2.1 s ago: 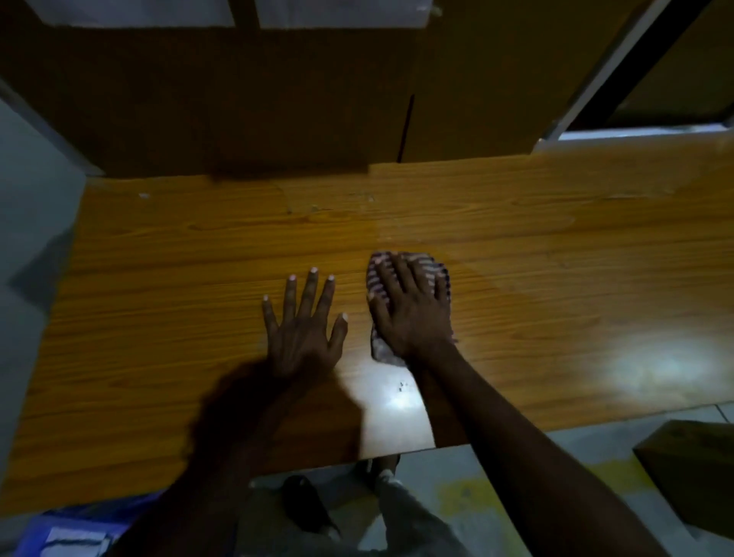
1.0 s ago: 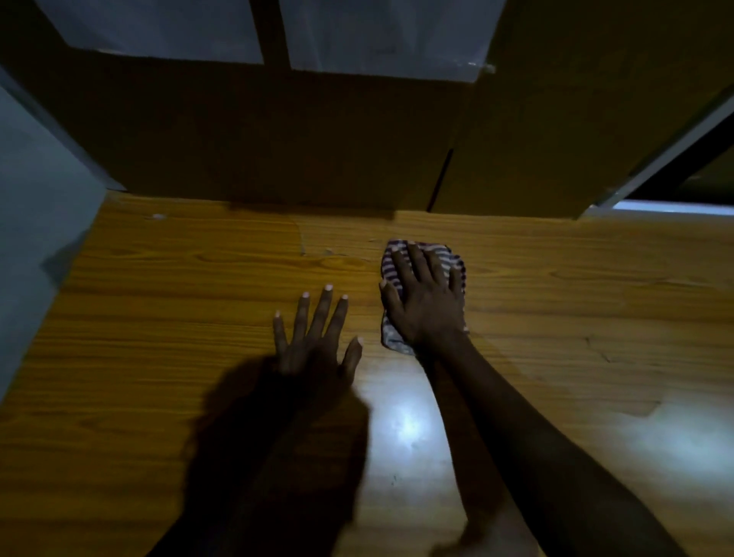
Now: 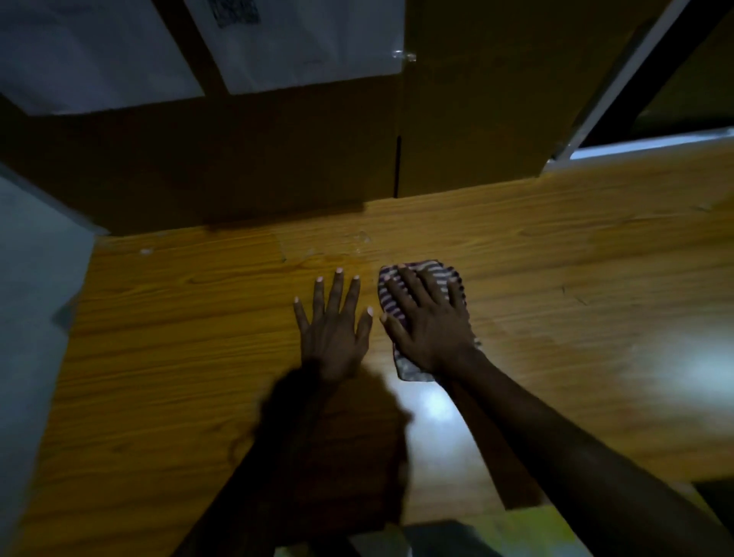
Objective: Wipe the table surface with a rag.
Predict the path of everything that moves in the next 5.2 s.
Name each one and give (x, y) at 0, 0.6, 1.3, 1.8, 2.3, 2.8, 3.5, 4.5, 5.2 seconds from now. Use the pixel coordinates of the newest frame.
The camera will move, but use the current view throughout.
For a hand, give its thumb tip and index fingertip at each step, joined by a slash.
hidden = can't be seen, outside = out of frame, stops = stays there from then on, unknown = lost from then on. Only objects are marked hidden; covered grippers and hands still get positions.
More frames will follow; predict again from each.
striped rag: (425, 318) (468, 447) (481, 454) (521, 398) (505, 344) (492, 298) (559, 259) (610, 394) (675, 455)
left hand: (368, 309)/(351, 276) (391, 401)/(369, 361) (408, 451)/(384, 403) (417, 435)/(391, 390) unknown
right hand: (389, 315)/(394, 279) (426, 439)/(436, 390) (439, 446)/(448, 396) (476, 390)/(485, 344) unknown

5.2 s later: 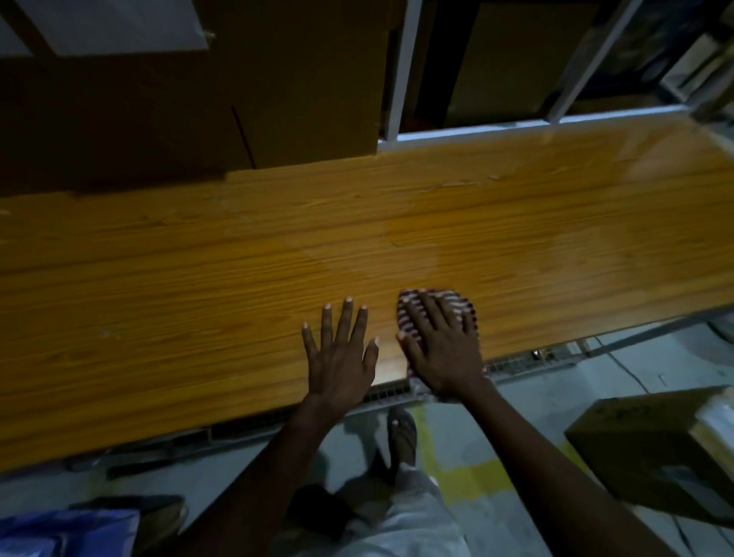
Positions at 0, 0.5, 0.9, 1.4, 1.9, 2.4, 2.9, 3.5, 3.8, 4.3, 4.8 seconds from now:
striped rag: (439, 343) (473, 307) (481, 303) (480, 240) (460, 204) (452, 187) (479, 180) (530, 254) (542, 282) (560, 274) (567, 275)
left hand: (376, 340)/(360, 307) (405, 323)/(384, 293) (422, 297)/(402, 268) (418, 257)/(399, 233) (415, 213)/(399, 191) (413, 185)/(396, 164) (417, 183)/(399, 163) (476, 257)/(456, 231) (485, 270)/(464, 242) (513, 283)/(489, 255) (527, 266)/(504, 240)
right hand: (405, 334)/(412, 300) (441, 302)/(443, 270) (449, 301)/(449, 270) (451, 234)/(453, 210) (437, 195)/(434, 176) (429, 178)/(431, 160) (458, 169)/(461, 155) (501, 247)/(501, 223) (513, 281)/(510, 254) (534, 269)/(527, 244) (538, 270)/(535, 244)

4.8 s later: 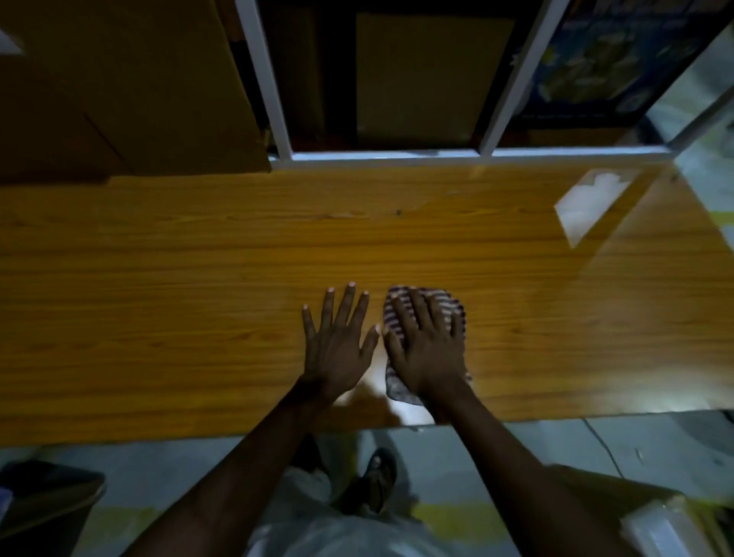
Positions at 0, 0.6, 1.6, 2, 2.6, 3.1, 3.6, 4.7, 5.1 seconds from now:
striped rag: (425, 343) (431, 285) (442, 199) (468, 239) (497, 301) (511, 368) (540, 353) (523, 277) (531, 229)
left hand: (377, 326)/(362, 290) (382, 272)/(372, 241) (402, 200)/(389, 177) (412, 235)/(398, 210) (435, 299)/(418, 266) (453, 356)/(437, 318) (474, 344)/(455, 310) (477, 262)/(464, 232) (480, 230)/(467, 204)
right hand: (391, 332)/(402, 299) (399, 271)/(411, 244) (413, 188)/(419, 168) (441, 229)/(449, 204) (463, 290)/(472, 263) (475, 352)/(485, 317) (506, 335)/(516, 302) (495, 267)/(496, 239) (505, 215)/(510, 192)

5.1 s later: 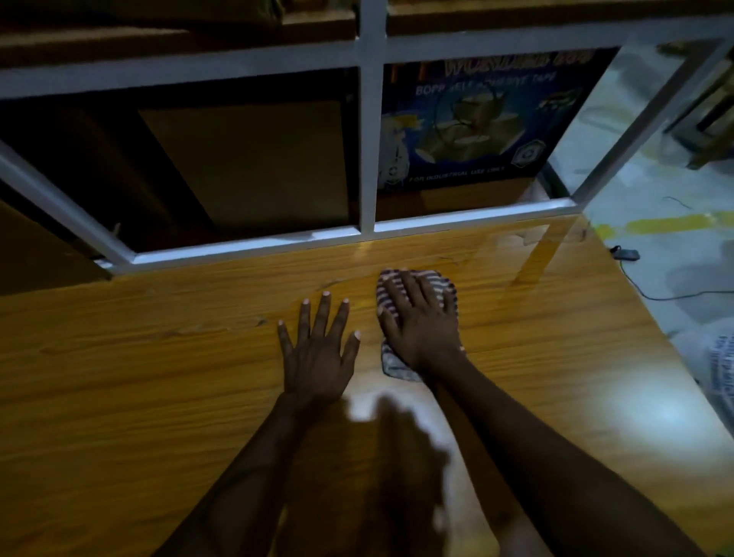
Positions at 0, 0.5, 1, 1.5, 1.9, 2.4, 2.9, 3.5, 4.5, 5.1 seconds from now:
striped rag: (419, 324) (406, 280) (452, 345) (499, 420) (561, 524) (554, 513) (577, 452) (541, 374) (522, 312) (597, 404)
left hand: (356, 333)/(342, 299) (357, 283)/(343, 255) (386, 328)/(367, 293) (426, 433)/(408, 388) (466, 530)/(446, 470) (487, 500)/(459, 446) (459, 420)/(437, 377) (450, 358)/(429, 323) (460, 305)/(441, 273) (510, 385)/(488, 345)
right hand: (385, 311)/(393, 279) (373, 272)/(378, 243) (417, 336)/(423, 300) (458, 408)/(465, 364) (516, 504)/(522, 450) (515, 499)/(511, 443) (530, 433)/(531, 384) (502, 366)/(501, 325) (493, 302)/(488, 273) (553, 393)/(549, 351)

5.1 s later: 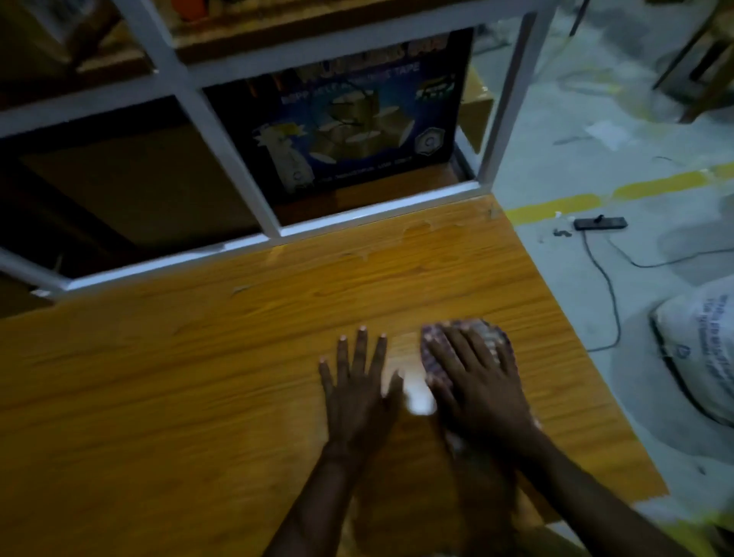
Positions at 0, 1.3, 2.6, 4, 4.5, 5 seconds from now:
striped rag: (473, 385) (581, 485) (490, 278) (497, 315) (526, 474) outside
left hand: (397, 374)/(379, 336) (489, 456)/(463, 404) (441, 294)/(420, 264) (436, 334)/(414, 301) (459, 464)/(443, 406) outside/(479, 535)
right hand: (431, 378)/(432, 337) (530, 460)/(533, 410) (455, 273)/(455, 243) (460, 304)/(465, 270) (491, 423)/(491, 390) outside

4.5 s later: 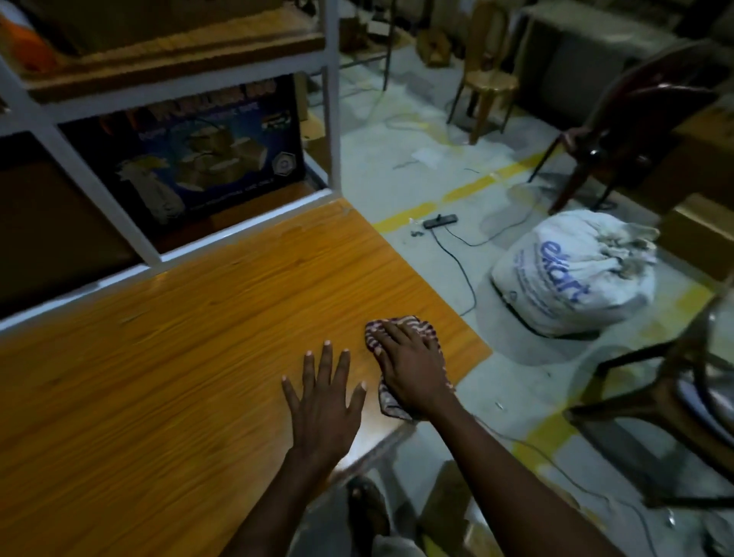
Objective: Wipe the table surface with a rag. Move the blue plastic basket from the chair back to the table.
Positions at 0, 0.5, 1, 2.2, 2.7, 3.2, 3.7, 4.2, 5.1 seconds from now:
striped rag: (406, 365) (458, 469) outside outside outside outside hidden hidden hidden
left hand: (363, 381)/(342, 348) (400, 473)/(386, 419) outside/(508, 504) (530, 549)/(537, 508) outside/(536, 510) (543, 493)/(541, 452) (346, 538)/(301, 491) outside unknown
right hand: (379, 348)/(375, 328) (449, 437)/(445, 408) outside/(578, 531) (559, 545)/(582, 548) (554, 551)/(554, 556) (568, 513)/(584, 490) (396, 504)/(405, 444) outside unknown

